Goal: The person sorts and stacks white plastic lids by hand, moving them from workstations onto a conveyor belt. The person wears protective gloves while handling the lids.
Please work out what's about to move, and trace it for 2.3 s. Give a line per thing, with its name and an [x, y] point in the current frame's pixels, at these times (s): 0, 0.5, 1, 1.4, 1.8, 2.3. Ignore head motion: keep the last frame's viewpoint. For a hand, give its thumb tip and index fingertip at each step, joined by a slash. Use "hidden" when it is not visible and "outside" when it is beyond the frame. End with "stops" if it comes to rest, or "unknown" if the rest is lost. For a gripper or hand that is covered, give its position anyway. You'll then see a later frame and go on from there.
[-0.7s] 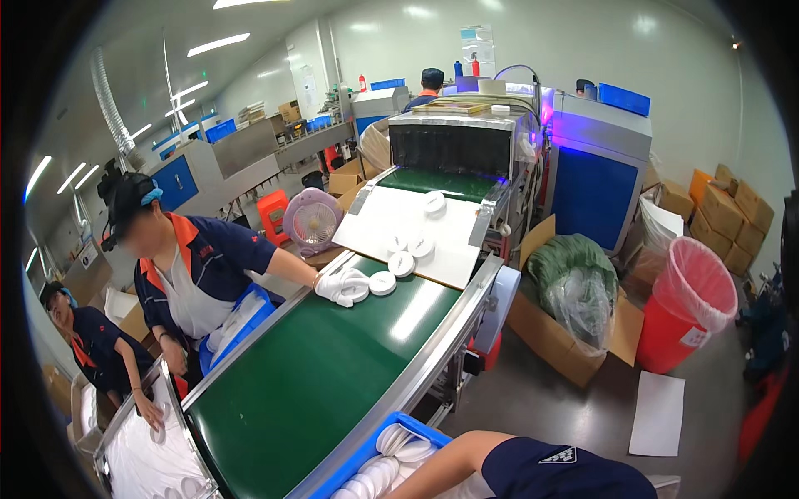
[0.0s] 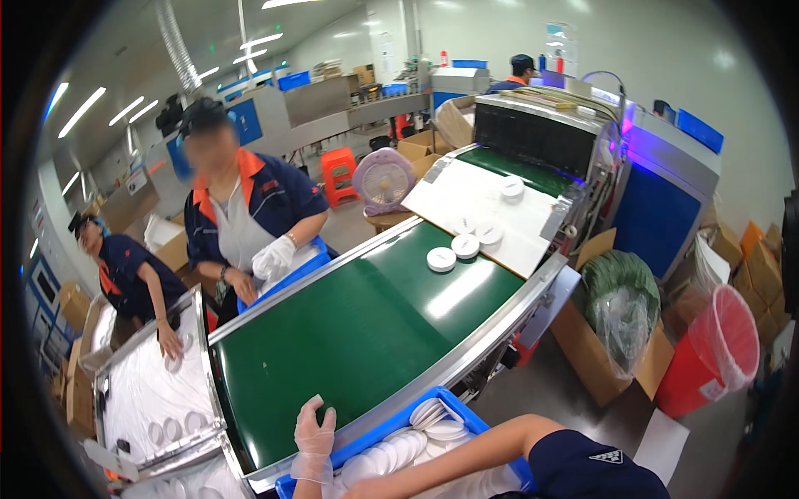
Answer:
white plastic lid: [441, 259] [426, 262] [328, 406] [313, 394] [312, 413] [322, 411]
white plastic lid: [466, 246] [466, 246] [375, 339] [333, 378] [320, 408] [332, 408]
left hand: [330, 412]/[317, 400] [333, 419]/[322, 407] [357, 405]/[315, 376] [335, 395]/[304, 386] [319, 400]/[311, 394] [338, 407]/[310, 393]
right hand: outside [429, 256]/[431, 254] [384, 327]/[390, 332] [347, 367]/[350, 374] [342, 400]/[349, 405] [345, 404]/[342, 398]

